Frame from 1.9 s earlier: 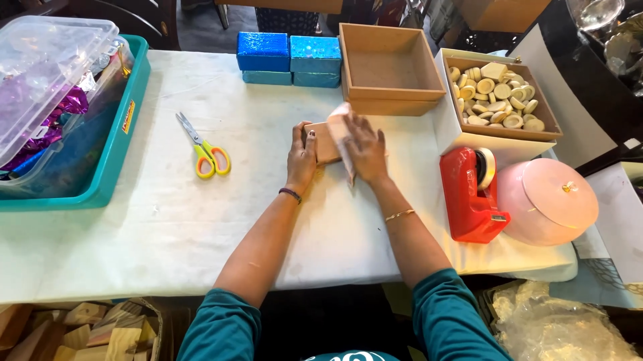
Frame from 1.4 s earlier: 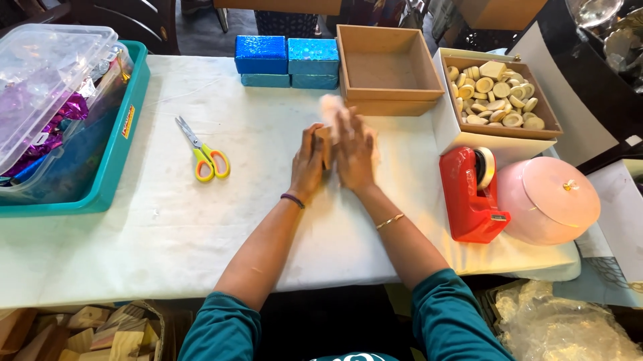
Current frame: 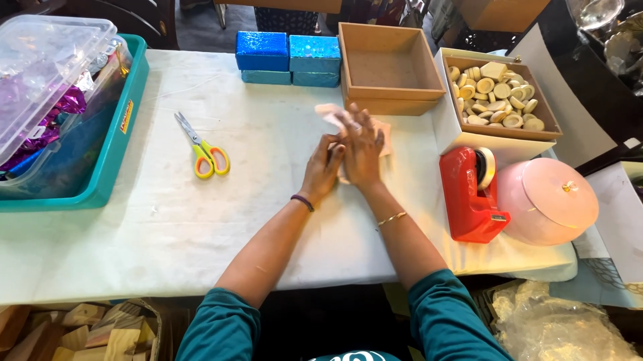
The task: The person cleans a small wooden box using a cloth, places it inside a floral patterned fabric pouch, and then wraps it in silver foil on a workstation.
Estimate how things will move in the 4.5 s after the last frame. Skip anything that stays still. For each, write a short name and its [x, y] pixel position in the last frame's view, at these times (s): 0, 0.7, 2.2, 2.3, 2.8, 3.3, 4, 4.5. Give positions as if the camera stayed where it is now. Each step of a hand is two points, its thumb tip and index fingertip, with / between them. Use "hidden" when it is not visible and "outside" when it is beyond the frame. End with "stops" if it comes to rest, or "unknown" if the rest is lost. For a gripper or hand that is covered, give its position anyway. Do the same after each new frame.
small hinged wooden box: [344, 157] [348, 159] [344, 151] [355, 145] [337, 150] [335, 154] [341, 153] [352, 147]
pale pink cloth: [348, 126] [357, 122] [350, 117] [376, 109] [343, 126] [330, 132] [344, 123] [362, 124]
left hand: [342, 147]/[340, 142] [347, 149]/[340, 141] [346, 153]/[334, 140] [350, 160]/[338, 143] [339, 157]/[336, 147] [335, 161]/[334, 148] [343, 164]/[342, 137] [356, 162]/[347, 139]
right hand: [344, 136]/[338, 115] [365, 122]/[361, 111] [358, 122]/[355, 104] [380, 116]/[377, 109] [341, 139]/[342, 122] [332, 143]/[326, 123] [357, 128]/[349, 125] [387, 122]/[355, 115]

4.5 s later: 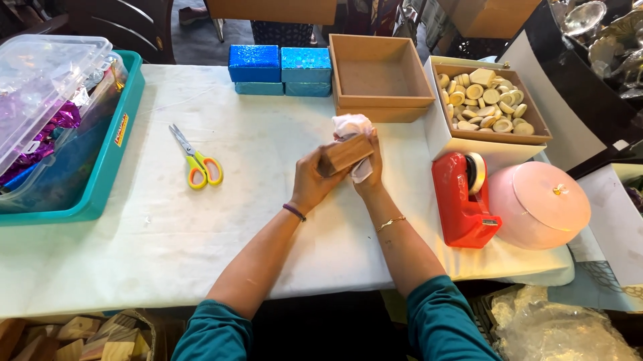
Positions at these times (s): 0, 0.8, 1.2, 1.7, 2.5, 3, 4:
small hinged wooden box: [346, 154] [339, 161] [347, 158] [349, 158] [338, 161] [324, 162] [300, 152]
pale pink cloth: [355, 132] [345, 142] [332, 147] [333, 147] [360, 129] [333, 121] [304, 138]
left hand: [349, 169]/[339, 146] [346, 177]/[338, 154] [330, 167]/[328, 151] [329, 169]/[329, 162] [344, 167]/[336, 134] [302, 144]/[321, 139] [272, 134]/[289, 124]
right hand: [379, 130]/[348, 124] [346, 142]/[350, 139] [312, 166]/[304, 154] [319, 157]/[321, 146] [370, 129]/[366, 126] [332, 142]/[334, 116] [302, 173]/[299, 143]

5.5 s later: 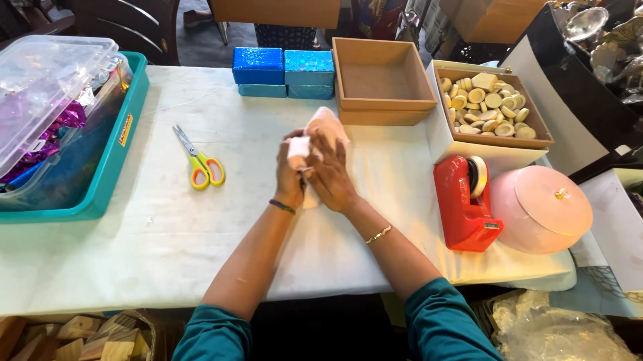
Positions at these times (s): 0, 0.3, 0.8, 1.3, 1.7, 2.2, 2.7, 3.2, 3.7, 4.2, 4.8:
small hinged wooden box: [306, 158] [338, 170] [314, 148] [310, 147] [310, 156] [308, 155] [326, 176] [300, 143] [318, 144] [337, 148] [331, 141]
pale pink cloth: [318, 139] [350, 130] [350, 131] [340, 127] [314, 146] [331, 131] [337, 156] [348, 139] [346, 151] [384, 167] [372, 126]
left hand: [287, 141]/[301, 131] [327, 159]/[339, 153] [286, 139]/[302, 128] [284, 139]/[298, 128] [296, 146]/[307, 132] [285, 138]/[300, 129] [317, 152]/[332, 149] [259, 123]/[292, 122] [319, 159]/[312, 126] [314, 168]/[318, 135] [314, 154]/[305, 127]
right hand: [307, 171]/[303, 146] [362, 132]/[348, 134] [344, 135]/[342, 131] [333, 145]/[341, 128] [309, 175]/[305, 158] [334, 147]/[337, 121] [341, 143]/[336, 135] [347, 152]/[356, 114] [339, 161]/[338, 142] [385, 129]/[364, 122] [357, 138]/[356, 135]

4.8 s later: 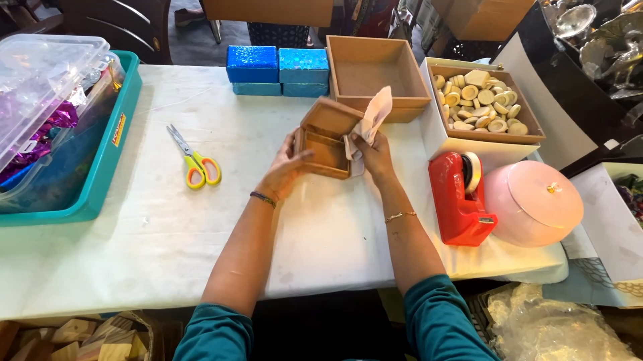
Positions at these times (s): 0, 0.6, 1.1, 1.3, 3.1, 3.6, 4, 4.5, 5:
small hinged wooden box: [328, 139] [313, 162] [328, 165] [325, 169] [317, 176] stops
pale pink cloth: [369, 124] [314, 125] [346, 130] [318, 138] [333, 141] [334, 141] [333, 145] [336, 140] [345, 141]
left hand: [311, 152]/[302, 126] [299, 134]/[302, 126] [303, 135]/[308, 142] [303, 136]/[313, 146] unknown
right hand: [353, 136]/[352, 133] [323, 150]/[336, 130] [338, 136]/[342, 131] [319, 162]/[314, 149] [323, 158]/[325, 144] [324, 156]/[326, 142] [325, 160]/[327, 146] [325, 156]/[327, 145] [332, 159]/[333, 145]

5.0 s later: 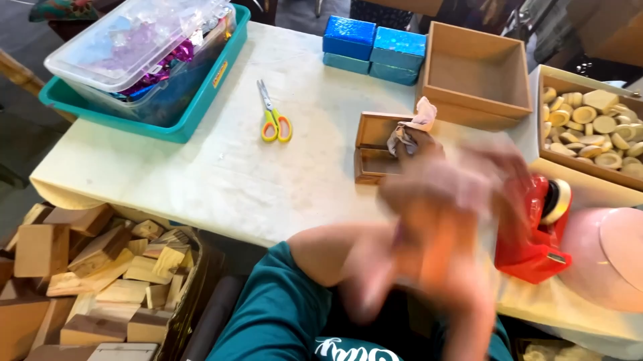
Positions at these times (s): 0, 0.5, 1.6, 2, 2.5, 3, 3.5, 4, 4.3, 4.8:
small hinged wooden box: [382, 149] [369, 151] [374, 146] [378, 150] [393, 144] [387, 144] [389, 137] [391, 143] [390, 147] [391, 150]
pale pink cloth: [413, 126] [390, 118] [392, 125] [392, 127] [414, 121] [399, 118] [395, 131] [400, 126] [382, 143] [397, 136]
left hand: [457, 199]/[497, 162] [371, 106]/[369, 122] [368, 102]/[366, 113] [372, 106]/[370, 118] [387, 123]/[391, 117] [379, 112]/[382, 116] [383, 111]/[383, 114] [378, 109]/[381, 116] stops
right hand: [395, 142]/[400, 128] [379, 142]/[381, 127] [382, 141]/[394, 136] [381, 143]/[387, 135] [402, 138]/[421, 114] [386, 135]/[395, 114] [383, 136]/[391, 132] [402, 123]/[410, 119] [379, 139]/[382, 128] [399, 133]/[407, 136]

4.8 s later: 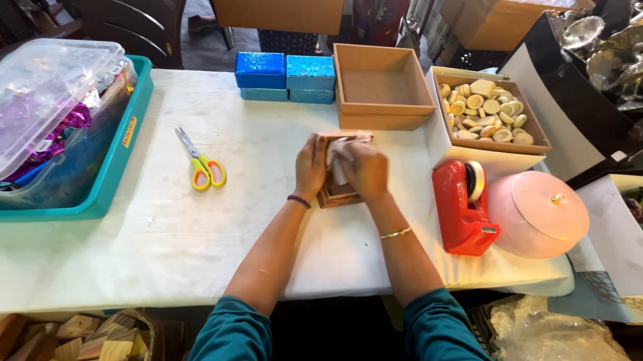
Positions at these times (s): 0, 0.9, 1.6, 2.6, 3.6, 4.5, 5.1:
small hinged wooden box: [340, 169] [331, 166] [317, 152] [328, 149] stops
pale pink cloth: [343, 155] [340, 149] [330, 154] [335, 155] [333, 161] [326, 165] [334, 166]
left hand: [319, 135]/[323, 142] [316, 134]/[315, 141] [295, 127]/[296, 132] [318, 140]/[320, 145] [318, 138]/[319, 133] [311, 137]/[311, 137] [324, 141]/[319, 134]
right hand: [344, 152]/[351, 153] [344, 158]/[339, 143] [329, 160]/[333, 154] [336, 157]/[339, 149] [330, 160]/[331, 148] [314, 172]/[316, 158] [325, 164]/[326, 159]

